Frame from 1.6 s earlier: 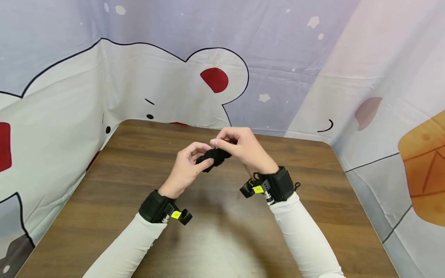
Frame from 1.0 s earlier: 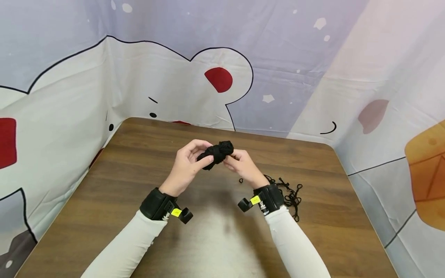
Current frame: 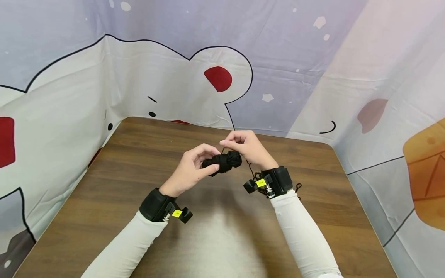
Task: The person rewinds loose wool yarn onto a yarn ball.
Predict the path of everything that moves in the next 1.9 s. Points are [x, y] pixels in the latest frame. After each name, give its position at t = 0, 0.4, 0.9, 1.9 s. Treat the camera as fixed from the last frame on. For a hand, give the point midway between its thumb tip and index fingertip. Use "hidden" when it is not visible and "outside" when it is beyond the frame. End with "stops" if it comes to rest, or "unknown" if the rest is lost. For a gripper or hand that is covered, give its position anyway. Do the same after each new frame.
black yarn ball: [222, 162] [212, 148] [211, 152] [214, 148]
left hand: [220, 161] [209, 148] stops
right hand: [223, 146] [218, 165] [220, 149] [215, 172]

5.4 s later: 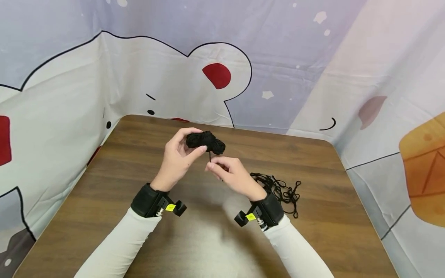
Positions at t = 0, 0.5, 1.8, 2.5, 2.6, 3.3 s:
black yarn ball: [206, 141] [216, 154] [217, 157] [208, 146] [210, 150] [208, 144]
left hand: [204, 141] [214, 152] [215, 155] [209, 146] [212, 150] [206, 144]
right hand: [209, 167] [217, 144] [217, 140] [213, 165] [215, 156] [216, 160]

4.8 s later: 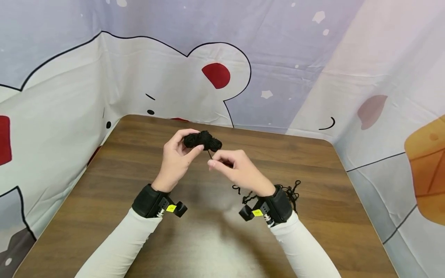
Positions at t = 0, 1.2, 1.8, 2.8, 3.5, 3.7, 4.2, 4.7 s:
black yarn ball: [203, 141] [206, 143] [213, 151] [216, 156] [203, 141] [208, 148] [213, 150] [202, 139]
left hand: [202, 140] [204, 143] [208, 149] [212, 154] [201, 140] [208, 147] [209, 148] [201, 139]
right hand: [211, 166] [211, 164] [215, 147] [214, 141] [209, 167] [214, 152] [216, 145] [209, 164]

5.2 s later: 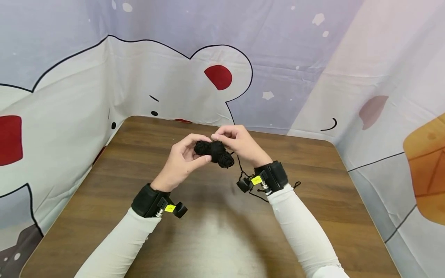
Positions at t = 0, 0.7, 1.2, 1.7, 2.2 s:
black yarn ball: [216, 152] [207, 142] [217, 154] [207, 140] [216, 150]
left hand: [210, 150] [205, 141] [213, 152] [204, 139] [213, 148]
right hand: [213, 141] [216, 163] [216, 142] [215, 162] [219, 142]

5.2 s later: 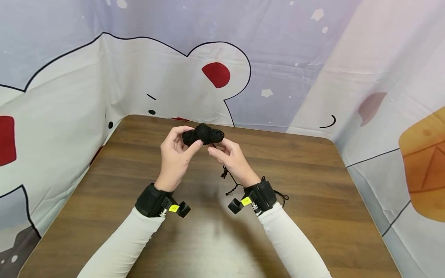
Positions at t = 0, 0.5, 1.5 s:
black yarn ball: [203, 134] [211, 142] [200, 136]
right hand: [209, 147] [213, 145] [205, 161]

